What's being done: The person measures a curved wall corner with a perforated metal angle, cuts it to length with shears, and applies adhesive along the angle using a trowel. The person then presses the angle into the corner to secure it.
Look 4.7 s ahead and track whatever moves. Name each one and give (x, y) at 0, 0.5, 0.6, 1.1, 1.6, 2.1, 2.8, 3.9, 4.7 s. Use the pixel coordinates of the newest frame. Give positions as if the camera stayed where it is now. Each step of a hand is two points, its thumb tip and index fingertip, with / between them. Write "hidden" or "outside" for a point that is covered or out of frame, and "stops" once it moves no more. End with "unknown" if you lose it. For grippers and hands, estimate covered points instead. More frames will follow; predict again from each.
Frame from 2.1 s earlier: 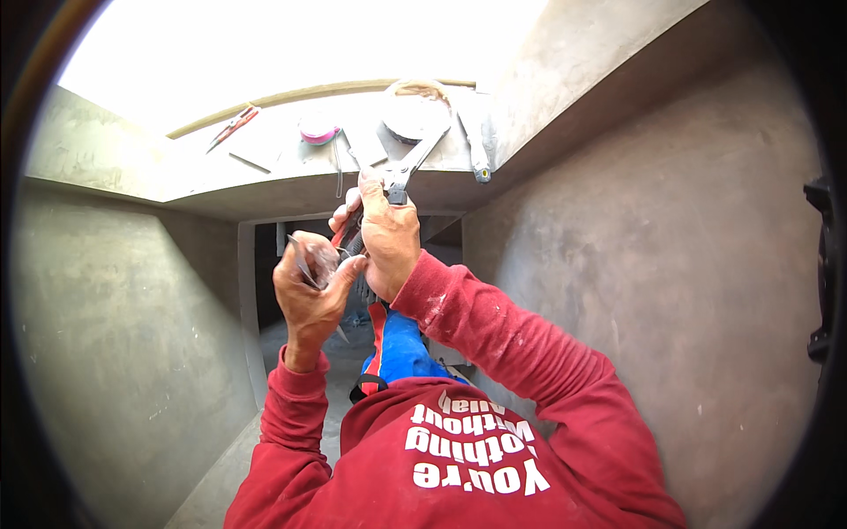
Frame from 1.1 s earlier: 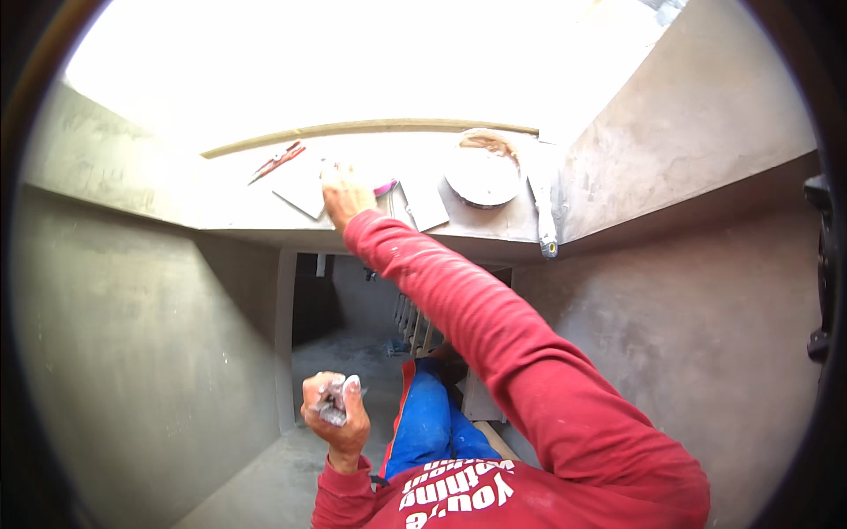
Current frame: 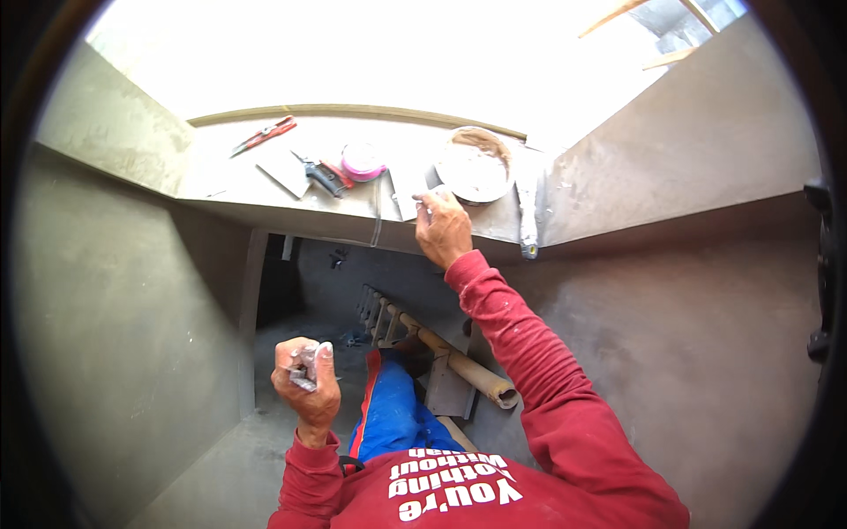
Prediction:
perforated metal angle strip: (303, 372) (303, 369) (302, 370) (302, 364) (287, 353) (333, 332) (275, 286) (296, 276) (300, 284)
putty knife trowel: (527, 212) (527, 212) (527, 212) (527, 212) (527, 212) (533, 195) (424, 267) (506, 183) (499, 161)
left hand: (323, 343)/(312, 350) (323, 345)/(314, 349) (321, 344)/(312, 350) (321, 339)/(312, 345) (271, 313)/(264, 319) (326, 267)/(322, 265) (245, 214)/(263, 199) (265, 254)/(290, 261) (290, 296)/(302, 290)
right hand: (423, 203)/(419, 195) (467, 157)/(464, 157) (465, 160)/(462, 159) (473, 158)/(473, 163) (439, 233)/(435, 227) (519, 223)/(531, 201) (397, 289)/(405, 284) (483, 206)/(493, 197) (498, 179)/(505, 184)

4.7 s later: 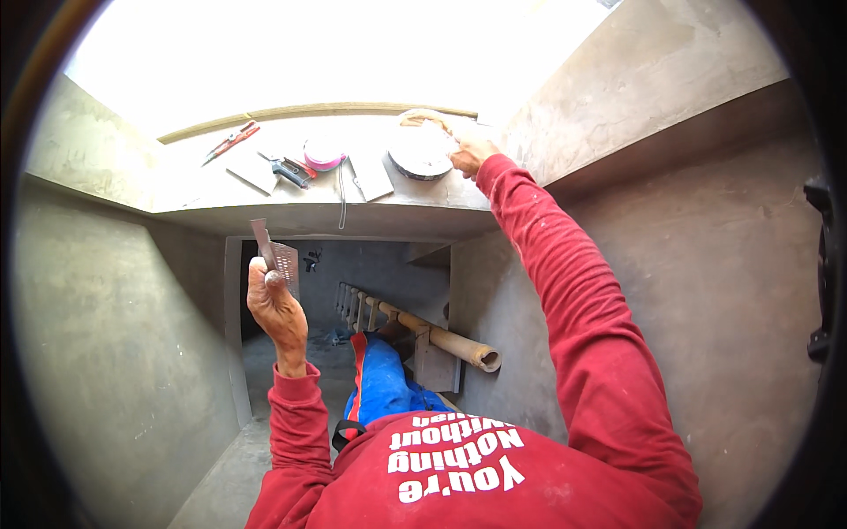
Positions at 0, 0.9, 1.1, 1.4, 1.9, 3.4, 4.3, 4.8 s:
perforated metal angle strip: (281, 262) (292, 257) (296, 262) (294, 260) (309, 230) (330, 222) (308, 225) (381, 201)
putty knife trowel: (447, 136) (443, 138) (435, 142) (418, 156) (434, 180) (410, 198) (466, 159) (479, 138)
left hand: (273, 271)/(282, 270) (290, 264)/(296, 275) (294, 270)/(297, 280) (292, 272)/(296, 283) (305, 241)/(311, 250) (321, 231)/(331, 248) (304, 228)/(317, 238) (382, 175)/(384, 181)
right hand: (449, 154)/(456, 157) (445, 150)/(454, 144) (434, 155)/(440, 152) (413, 155)/(416, 164) (430, 176)/(425, 169) (410, 244)/(410, 221) (465, 177)/(474, 169) (460, 170)/(472, 165)

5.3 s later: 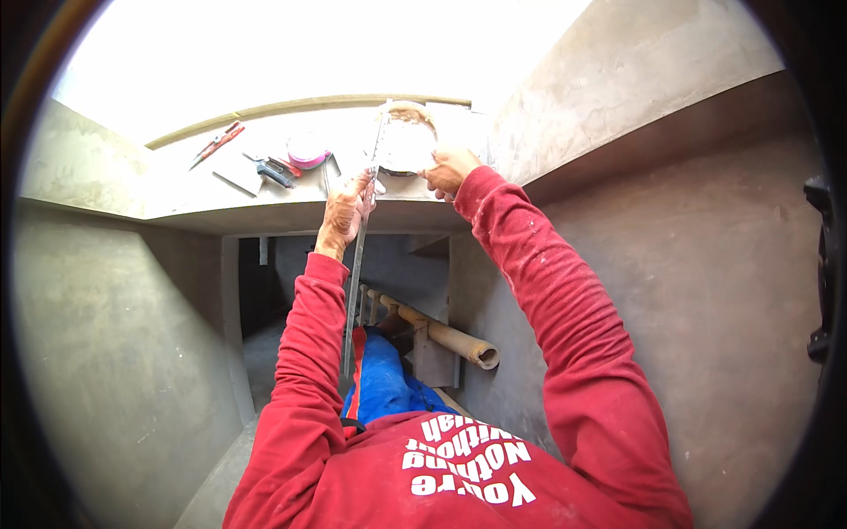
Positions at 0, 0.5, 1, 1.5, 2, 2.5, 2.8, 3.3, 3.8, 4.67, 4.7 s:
perforated metal angle strip: (367, 205) (331, 187) (341, 192) (356, 195) (355, 195) (350, 200) (357, 203) (356, 207) (340, 206) (335, 214) (334, 214)
putty knife trowel: (421, 169) (412, 171) (412, 186) (432, 180) (430, 187) (440, 192) (424, 194) (418, 203) (427, 221) (407, 222) (410, 226)
left hand: (367, 170)/(372, 176) (319, 160)/(330, 170) (328, 177)/(339, 179) (342, 181)/(353, 185) (341, 184)/(353, 187) (337, 188)/(349, 193) (343, 190)/(354, 194) (339, 192)/(353, 201) (325, 192)/(338, 196) (321, 206)/(320, 203) (319, 205)/(319, 202)
right hand: (417, 179)/(428, 179) (419, 203)/(419, 184) (412, 222)/(411, 200) (428, 217)/(428, 192) (427, 219)/(426, 202) (433, 224)/(431, 200) (422, 228)/(420, 204) (415, 235)/(412, 210) (437, 246)/(429, 219) (419, 262)/(415, 220) (423, 264)/(417, 224)

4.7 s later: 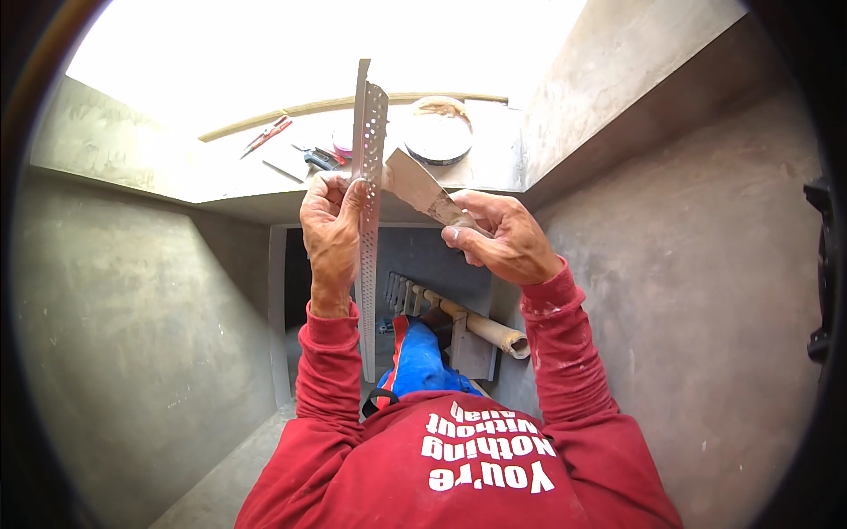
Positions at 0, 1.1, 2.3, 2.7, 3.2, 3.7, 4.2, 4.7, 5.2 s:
perforated metal angle strip: (371, 192) (360, 201) (355, 197) (357, 198) (258, 239) (238, 252) (272, 239) (368, 176) (406, 159)
putty knife trowel: (437, 202) (409, 230) (438, 209) (438, 224) (372, 237) (365, 262) (401, 204) (494, 148) (485, 151)
left hand: (357, 183)/(357, 181) (350, 173)/(341, 174) (339, 187)/(342, 177) (345, 182)/(338, 179) (252, 245)/(257, 221) (246, 275)/(247, 233) (324, 258)/(323, 251) (380, 194)/(383, 182) (412, 161)/(409, 159)
right hand: (447, 235)/(445, 202) (426, 267)/(422, 248) (454, 237)/(448, 217) (457, 251)/(455, 235) (355, 280)/(363, 259) (354, 277)/(359, 264) (393, 235)/(410, 217) (480, 153)/(502, 172) (476, 154)/(496, 161)

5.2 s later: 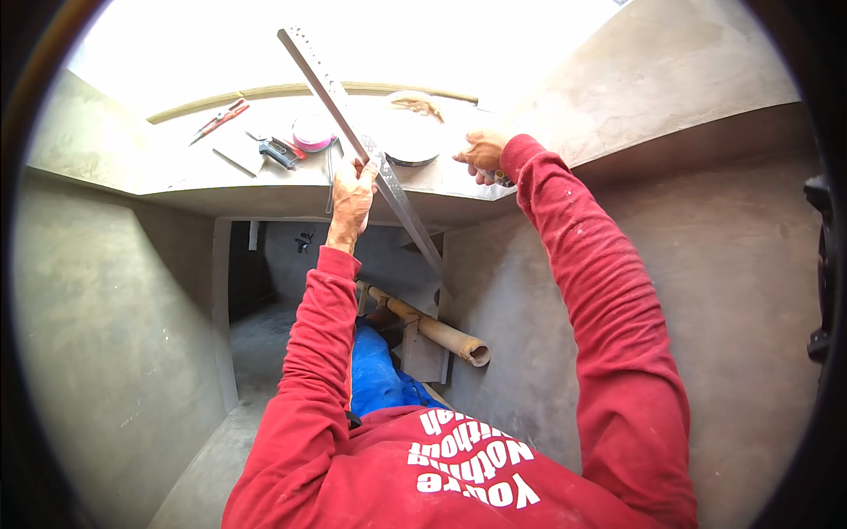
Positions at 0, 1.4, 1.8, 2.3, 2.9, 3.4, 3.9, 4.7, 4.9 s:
perforated metal angle strip: (371, 156) (305, 177) (241, 209) (234, 191) (244, 203) (268, 187) (253, 206) (251, 219) (255, 214)
putty knife trowel: (457, 153) (417, 155) (342, 235) (346, 249) (356, 238) (360, 242) (351, 246) (367, 244) (346, 253)
left hand: (377, 159)/(373, 157) (328, 206)/(336, 195) (308, 248)/(313, 227) (314, 245)/(312, 217) (298, 243)/(293, 204) (313, 231)/(301, 209) (284, 242)/(270, 213) (265, 247)/(252, 226) (270, 243)/(256, 221)
right hand: (447, 156)/(467, 165) (410, 190)/(410, 175) (352, 263)/(346, 243) (367, 273)/(350, 252) (371, 262)/(362, 238) (373, 263)/(362, 243) (363, 269)/(353, 247) (380, 269)/(369, 243) (363, 277)/(356, 246)

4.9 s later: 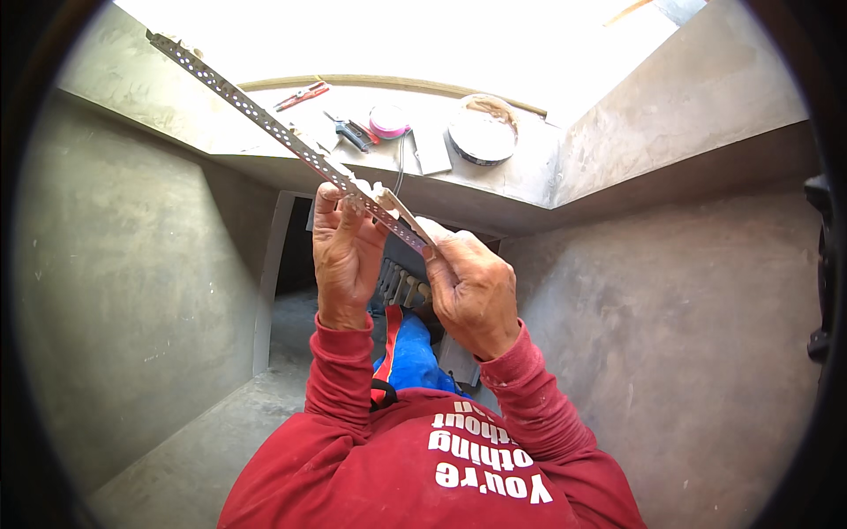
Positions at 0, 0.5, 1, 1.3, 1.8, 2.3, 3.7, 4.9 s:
perforated metal angle strip: (337, 179) (331, 182) (331, 182) (328, 174) (315, 187) (289, 197) (323, 235) (322, 235)
putty knife trowel: (416, 227) (414, 250) (401, 227) (396, 243) (403, 220) (439, 225) (523, 151) (492, 154)
left hand: (347, 207)/(337, 185) (334, 205)/(325, 188) (328, 201)/(318, 183) (327, 193)/(320, 182) (303, 193)/(298, 176) (268, 201)/(272, 185) (349, 253)/(343, 240) (358, 250)/(354, 237)
right hand: (427, 252)/(426, 222) (437, 271)/(426, 240) (417, 270)/(418, 233) (416, 287)/(414, 252) (427, 259)/(419, 223) (420, 274)/(432, 245) (525, 162)/(527, 161) (489, 169)/(494, 167)

